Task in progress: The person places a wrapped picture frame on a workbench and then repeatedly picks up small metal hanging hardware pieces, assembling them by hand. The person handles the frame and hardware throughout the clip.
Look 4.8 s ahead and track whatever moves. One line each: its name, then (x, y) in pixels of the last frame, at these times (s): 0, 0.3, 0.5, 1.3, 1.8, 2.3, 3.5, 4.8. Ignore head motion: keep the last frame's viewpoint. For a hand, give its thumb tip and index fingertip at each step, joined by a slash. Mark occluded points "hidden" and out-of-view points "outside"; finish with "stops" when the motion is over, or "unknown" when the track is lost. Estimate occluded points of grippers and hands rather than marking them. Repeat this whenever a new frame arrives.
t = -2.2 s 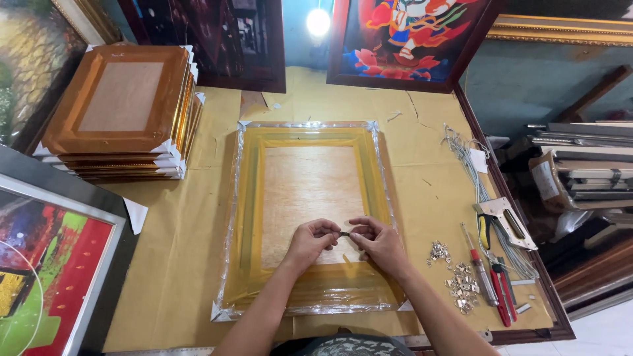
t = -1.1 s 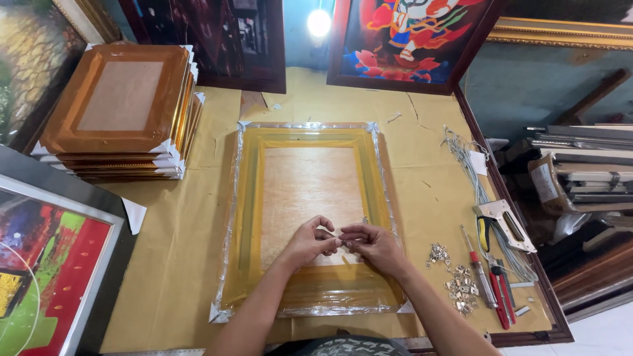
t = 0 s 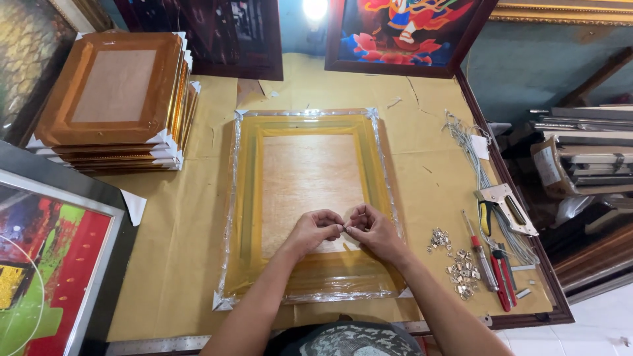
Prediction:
small metal screw: (342, 227) (342, 228) (342, 228) (349, 231) (345, 231) (341, 227) (340, 231) (414, 250)
small metal D-ring hanger: (346, 228) (346, 229) (346, 229) (353, 229) (350, 230) (348, 226) (394, 225) hidden
left hand: (342, 230)/(342, 222) (343, 230)/(343, 222) (342, 231)/(342, 223) (352, 241)/(346, 224) (349, 239)/(347, 227) (343, 226)/(344, 228) (342, 232)/(338, 232) (413, 255)/(413, 250)
right hand: (345, 229)/(349, 215) (346, 231)/(347, 215) (345, 232)/(345, 215) (345, 231)/(357, 222) (347, 233)/(363, 223) (348, 231)/(351, 222) (398, 214)/(399, 208) (438, 258)/(438, 262)

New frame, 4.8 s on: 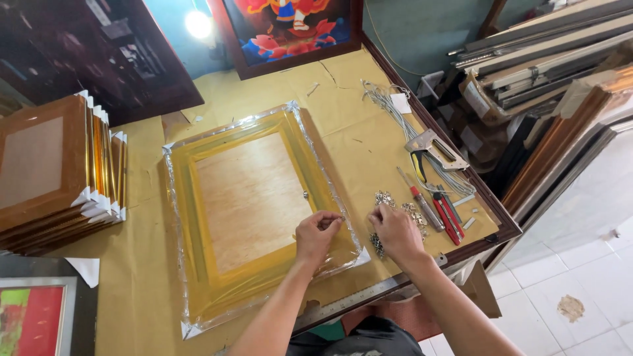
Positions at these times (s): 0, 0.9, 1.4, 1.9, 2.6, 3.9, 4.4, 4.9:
small metal screw: (341, 219) (337, 220) (334, 220) (334, 223) (333, 225) (329, 224) (323, 222) (324, 224)
left hand: (341, 223)/(341, 219) (335, 225)/(337, 222) (334, 225)/(336, 221) (333, 227)/(336, 223) (332, 230)/(332, 226) (332, 228)/(329, 225) (324, 225)/(322, 220) (324, 227)/(324, 223)
right hand: (370, 218)/(373, 222) (342, 223)/(340, 219) (337, 223)/(336, 218) (336, 226)/(336, 220) (337, 225)/(337, 220) (336, 221)/(336, 221) (330, 227)/(333, 222) (329, 228)/(330, 223)

